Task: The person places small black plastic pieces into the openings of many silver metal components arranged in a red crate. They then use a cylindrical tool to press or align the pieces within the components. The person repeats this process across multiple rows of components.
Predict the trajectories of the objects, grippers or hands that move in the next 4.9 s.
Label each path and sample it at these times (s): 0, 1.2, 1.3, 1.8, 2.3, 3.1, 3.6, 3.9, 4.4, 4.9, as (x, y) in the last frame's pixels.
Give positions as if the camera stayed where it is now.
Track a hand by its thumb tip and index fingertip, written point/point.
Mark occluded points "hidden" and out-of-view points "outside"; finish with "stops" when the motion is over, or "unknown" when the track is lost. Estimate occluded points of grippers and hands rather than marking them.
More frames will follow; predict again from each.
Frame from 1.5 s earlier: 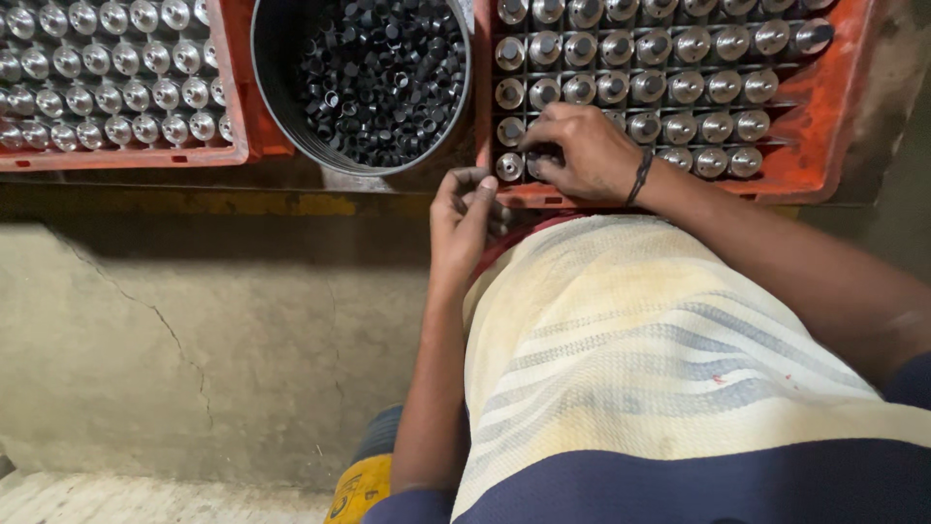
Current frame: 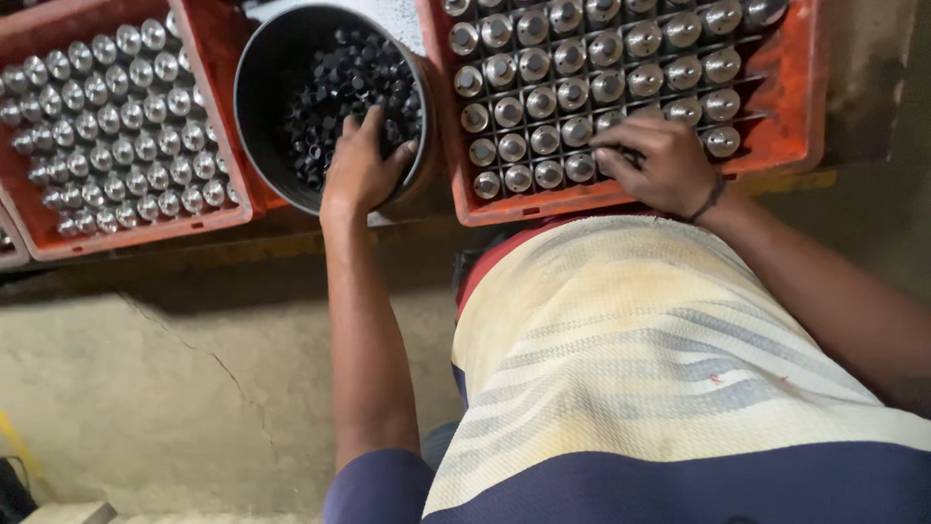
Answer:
handful of small black plastic caps: hidden hidden hidden (349, 125) (533, 129) (631, 122) (640, 91) (638, 79) hidden hidden
left hand: (410, 146)/(377, 105) (407, 138)/(397, 98) (405, 141)/(392, 101) (365, 117)/(361, 120) (563, 117)/(564, 116) (659, 118)/(652, 120) (651, 88)/(652, 80) (649, 77)/(650, 68) (643, 73)/(637, 59) (645, 70)/(636, 59)
right hand: (596, 154)/(597, 142) (613, 148)/(612, 138) (613, 149)/(611, 139) (606, 159)/(604, 151) (626, 131)/(600, 137) (662, 138)/(655, 108) (691, 118)/(703, 105) (672, 98)/(676, 82) (662, 84)/(671, 73) (670, 82)/(666, 64)

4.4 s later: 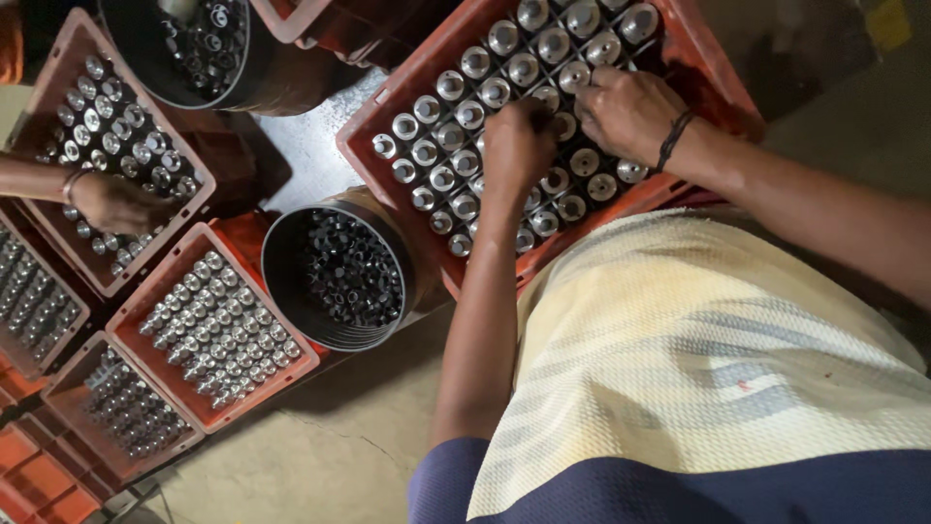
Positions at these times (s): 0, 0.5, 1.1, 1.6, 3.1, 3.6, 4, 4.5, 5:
left hand: (558, 121)/(548, 110) (560, 115)/(549, 108) (590, 157)/(586, 152) (594, 154)/(581, 146) (559, 141)/(570, 122) (573, 141)/(584, 132) (581, 147)/(585, 142) (612, 186)/(613, 173) (635, 195)/(608, 173)
right hand: (584, 115)/(588, 101) (593, 106)/(583, 93) (629, 125)/(631, 109) (633, 141)/(634, 122) (620, 132)/(610, 125) (587, 156)/(586, 131) (611, 164)/(610, 147) (633, 175)/(643, 158) (643, 175)/(642, 157)

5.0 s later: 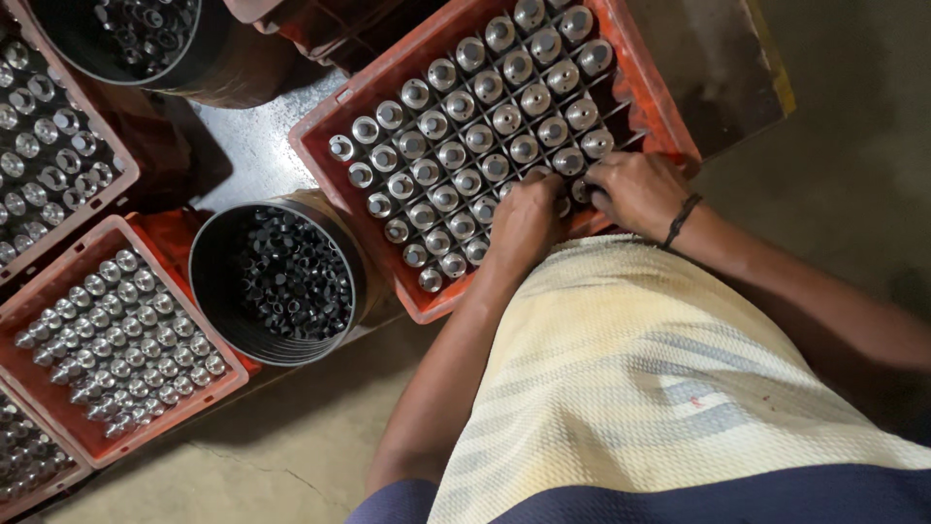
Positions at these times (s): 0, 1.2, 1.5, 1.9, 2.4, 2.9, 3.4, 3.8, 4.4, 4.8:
handful of small black plastic caps: hidden hidden hidden hidden hidden (271, 269) (461, 197) (520, 189) (507, 187) (489, 169)
left hand: (589, 218)/(564, 195) (549, 192)/(539, 182) (552, 192)/(540, 185) (500, 208)/(492, 198) (304, 242)/(251, 225) (270, 248)/(270, 248) (482, 200)/(481, 187) (549, 187)/(533, 174) (502, 164)/(511, 159) (508, 158)/(508, 140)
right hand: (594, 201)/(594, 184) (582, 222)/(578, 195) (580, 232)/(584, 194) (584, 185)/(583, 168) (590, 172)/(592, 167) (596, 170)/(597, 165) (566, 181)/(558, 166) (563, 189)/(548, 175) (560, 120)/(553, 103) (555, 105)/(549, 85)

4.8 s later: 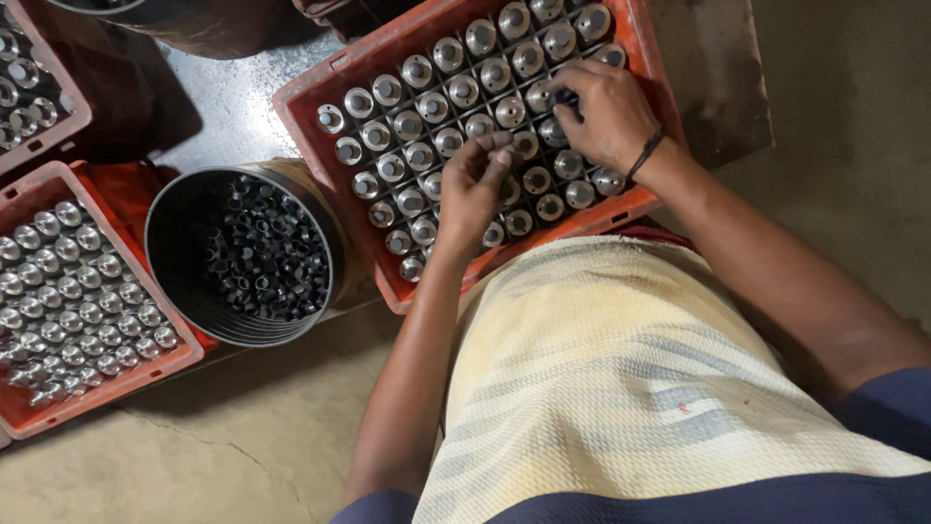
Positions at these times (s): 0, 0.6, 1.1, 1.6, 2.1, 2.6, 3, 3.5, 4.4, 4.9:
handful of small black plastic caps: (483, 163) hidden hidden (484, 178) (522, 189) (523, 189) (520, 186) (520, 193) hidden hidden
left hand: (505, 154)/(506, 136) (506, 110)/(513, 94) (503, 91)/(496, 82) (513, 164)/(517, 162) (524, 168)/(530, 161) (523, 164)/(532, 157) (514, 168)/(525, 151) (530, 163)/(532, 163) (545, 168)/(548, 167) (545, 177)/(548, 179)
right hand: (558, 106)/(554, 86) (548, 105)/(545, 87) (543, 91)/(528, 72) (596, 156)/(596, 133) (584, 78)/(582, 63) (576, 77)/(564, 59) (546, 182)/(539, 140) (604, 155)/(597, 137) (601, 110)/(586, 108) (592, 111)/(581, 103)

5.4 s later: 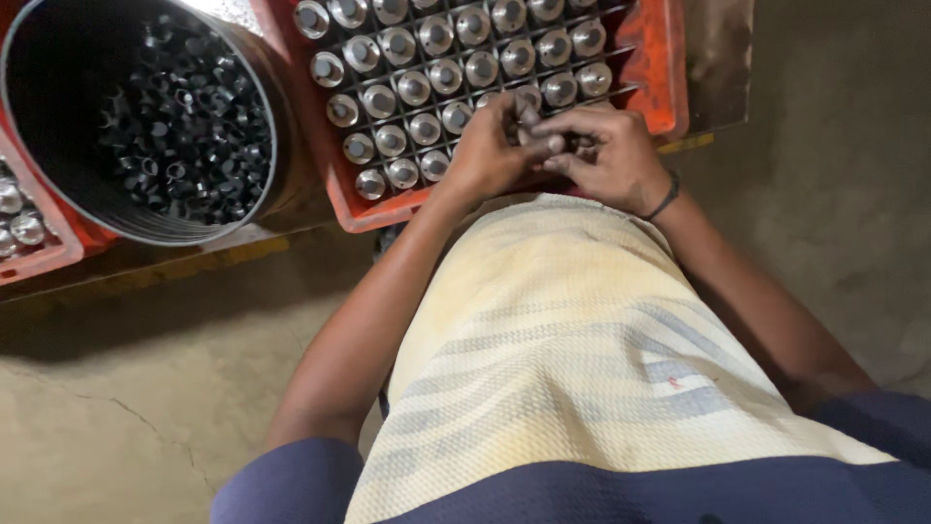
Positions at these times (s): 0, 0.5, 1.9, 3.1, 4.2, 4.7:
left hand: (557, 139)/(530, 129) (527, 126)/(533, 109) (539, 147)/(538, 99) (408, 141)/(400, 129) (294, 187)/(289, 188) (233, 175)/(262, 177)
right hand: (554, 159)/(541, 126) (618, 83)/(622, 68) (539, 166)/(525, 135) (619, 119)/(614, 96) (606, 83)/(615, 82) (612, 86)/(620, 82)

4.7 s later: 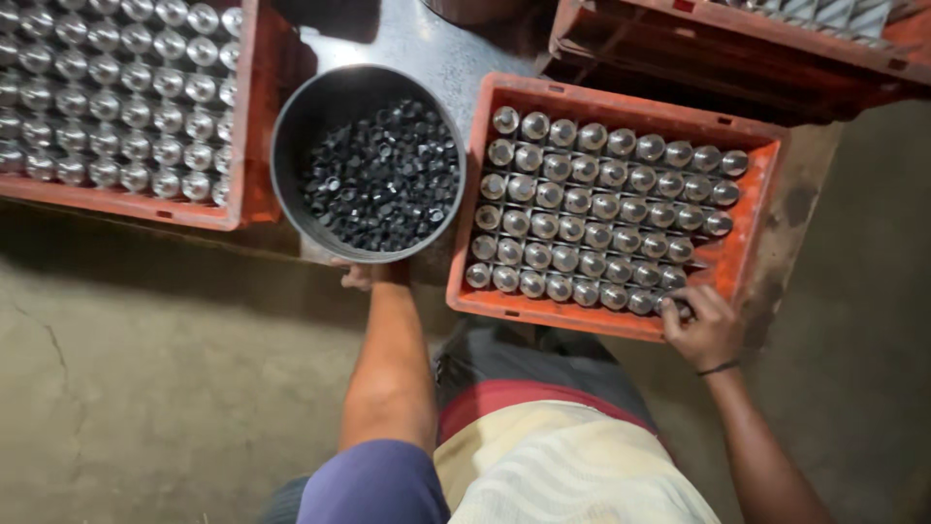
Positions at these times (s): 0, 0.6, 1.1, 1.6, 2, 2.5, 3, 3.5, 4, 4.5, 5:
cream cylindrical tool: hidden outside outside (919, 169) (789, 336) (707, 335) (702, 322) (731, 304) (779, 280) (728, 263) (804, 250)
left hand: (343, 222)/(359, 231) (341, 255)/(353, 270) (327, 243)/(338, 260) (328, 253)/(339, 267) (328, 247)/(337, 262) (331, 246)/(341, 262) stops
right hand: (668, 301)/(675, 300) (691, 63)/(698, 54) outside (899, 155)/outside (737, 344)/(789, 315) (667, 332)/(705, 317) (661, 321)/(697, 306) (703, 301)/(746, 283) (723, 270)/(765, 262) (689, 259)/(734, 234) (749, 242)/(805, 224)

